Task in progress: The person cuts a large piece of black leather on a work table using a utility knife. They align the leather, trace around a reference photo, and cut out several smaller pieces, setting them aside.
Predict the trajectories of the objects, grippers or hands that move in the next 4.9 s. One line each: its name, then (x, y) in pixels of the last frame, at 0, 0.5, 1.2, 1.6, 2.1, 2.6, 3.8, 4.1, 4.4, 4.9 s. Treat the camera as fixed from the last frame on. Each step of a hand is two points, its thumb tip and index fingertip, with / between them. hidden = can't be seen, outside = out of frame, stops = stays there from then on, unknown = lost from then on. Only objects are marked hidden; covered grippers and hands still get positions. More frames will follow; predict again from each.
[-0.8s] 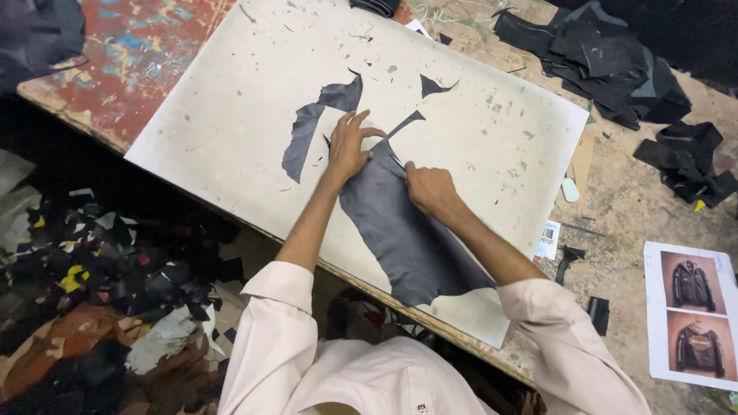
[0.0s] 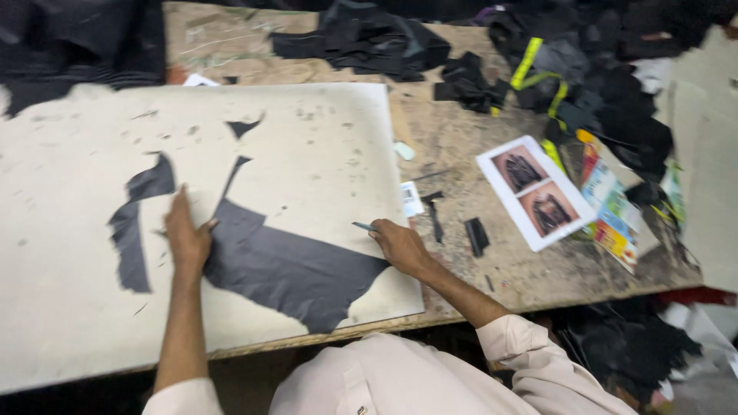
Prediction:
teal utility knife: (366, 227) (565, 215) (525, 213) (363, 266) (342, 280) (344, 272) (250, 218) (227, 209) (228, 211) (296, 230)
printed jacket photo sheet: (535, 193) (526, 185) (506, 167) (304, 295) (277, 293) (278, 287) (271, 290) stops
left hand: (214, 223)/(181, 190) (422, 319)/(407, 278) (396, 323)/(391, 297) (295, 279)/(244, 268) (293, 245)/(230, 227) (296, 245)/(232, 227) (294, 252)/(228, 224) (294, 252)/(226, 221) stops
right hand: (377, 233)/(378, 225) (543, 206)/(579, 201) (517, 207)/(529, 203) (353, 270)/(354, 250) (332, 292)/(348, 251) (336, 282)/(334, 256) (260, 221)/(247, 210) (234, 217)/(224, 210) (237, 217)/(225, 210) (310, 233)/(294, 226)

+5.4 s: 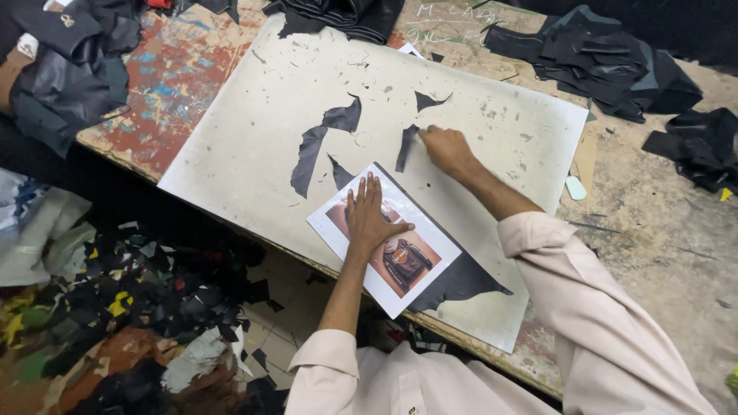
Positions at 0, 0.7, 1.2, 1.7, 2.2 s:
teal utility knife: (420, 130) (508, 254) (509, 242) (381, 176) (377, 176)
right hand: (428, 146)/(421, 142) (512, 265)/(511, 248) (511, 253)/(509, 237) (383, 183)/(381, 169) (380, 183)/(376, 171)

